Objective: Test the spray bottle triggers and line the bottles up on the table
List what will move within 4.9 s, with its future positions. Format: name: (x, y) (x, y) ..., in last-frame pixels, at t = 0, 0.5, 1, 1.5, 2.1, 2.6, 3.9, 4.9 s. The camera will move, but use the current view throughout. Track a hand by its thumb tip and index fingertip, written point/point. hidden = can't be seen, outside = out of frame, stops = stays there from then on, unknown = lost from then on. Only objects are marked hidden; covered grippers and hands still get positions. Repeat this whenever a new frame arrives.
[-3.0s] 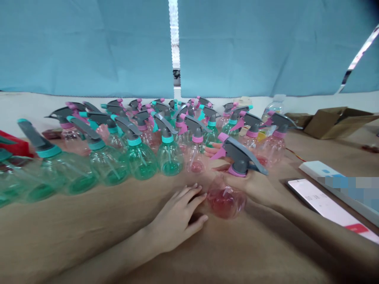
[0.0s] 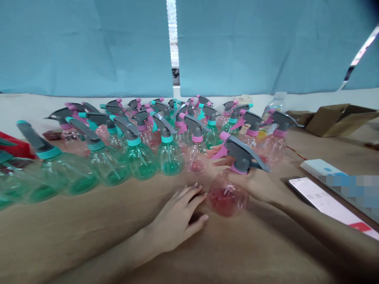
pink spray bottle with grey head: (233, 183) (232, 183) (231, 183) (231, 183) (234, 183) (236, 183) (230, 186) (226, 156)
right hand: (224, 172)/(215, 170) (221, 171)/(212, 159) (219, 172)/(214, 163) (220, 172)/(217, 170) (226, 174)/(221, 173) (227, 173)/(229, 182) (218, 173)/(219, 163) (227, 156)/(232, 147)

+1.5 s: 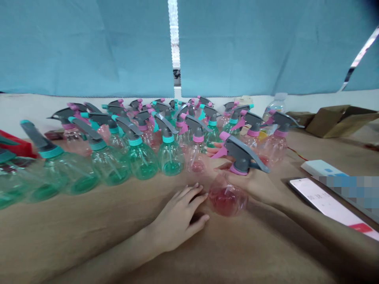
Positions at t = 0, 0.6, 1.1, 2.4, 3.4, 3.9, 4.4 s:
pink spray bottle with grey head: (232, 183) (235, 183) (237, 183) (231, 185) (227, 156) (222, 148) (226, 143)
right hand: (221, 172)/(218, 170) (227, 174)/(222, 172) (228, 173)/(230, 182) (219, 173)/(220, 163) (227, 156)/(233, 147) (221, 150)/(226, 138) (256, 140)/(261, 134)

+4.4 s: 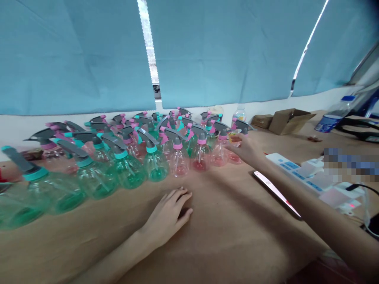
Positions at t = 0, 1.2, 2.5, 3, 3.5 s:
pink spray bottle with grey head: (220, 148) (218, 201) (195, 187) stops
left hand: (189, 210)/(192, 196) (220, 224)/(207, 189) (190, 223)/(184, 198) (188, 223)/(186, 202) (188, 223)/(186, 203)
right hand: (225, 144)/(229, 139) (209, 201)/(212, 184) (185, 168)/(188, 172) (180, 175)/(183, 176) (186, 179)/(193, 182)

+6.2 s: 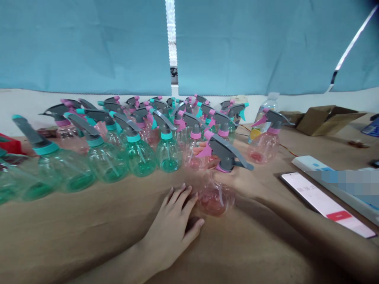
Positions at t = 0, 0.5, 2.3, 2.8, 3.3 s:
right hand: (209, 171)/(210, 170) (211, 174)/(217, 173) (204, 167)/(202, 159) (208, 172)/(213, 174) (209, 172)/(216, 175)

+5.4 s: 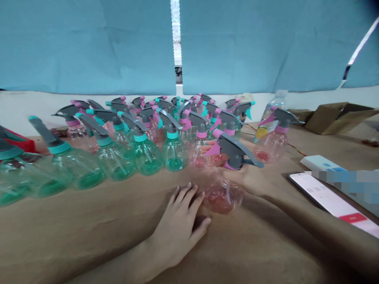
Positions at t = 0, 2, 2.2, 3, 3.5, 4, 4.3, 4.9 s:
pink spray bottle with grey head: (227, 180) (228, 180) (229, 180) (267, 157) (253, 141) stops
pink spray bottle with grey head: (276, 141) (276, 141) (276, 141) (276, 141) (276, 141) (276, 141) (276, 141) (313, 143)
left hand: (208, 220)/(205, 196) (208, 220)/(204, 196) (208, 219)/(205, 195) (207, 215)/(203, 194) (219, 206)/(214, 186) (229, 206)/(224, 186) (236, 206)/(231, 188) (235, 212)/(234, 190)
right hand: (216, 169)/(217, 168) (212, 166)/(211, 159) (210, 174)/(215, 163) (264, 164)/(266, 149) (253, 144)/(256, 136) (261, 139)/(264, 131) (281, 134)/(291, 130) (299, 148)/(308, 136)

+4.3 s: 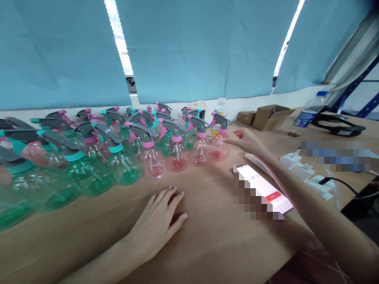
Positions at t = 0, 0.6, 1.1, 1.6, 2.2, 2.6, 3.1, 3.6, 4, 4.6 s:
pink spray bottle with grey head: (220, 143) (239, 145) (158, 203) (140, 215) (139, 204) (153, 192) (153, 193) (147, 195) (148, 194) (151, 193)
left hand: (185, 213)/(184, 196) (182, 220)/(183, 198) (158, 238)/(146, 192) (153, 249)/(145, 198) (141, 256)/(140, 201) (133, 249)/(139, 213) (132, 247)/(139, 213) (132, 246)/(139, 212) stops
right hand: (222, 139)/(231, 134) (231, 151)/(238, 139) (146, 231)/(154, 192) (111, 236)/(113, 193) (111, 194)/(119, 178) (136, 171)/(136, 161) (138, 169)/(152, 168) (128, 173)/(131, 169) (128, 173)/(132, 167) (134, 172)/(138, 172)

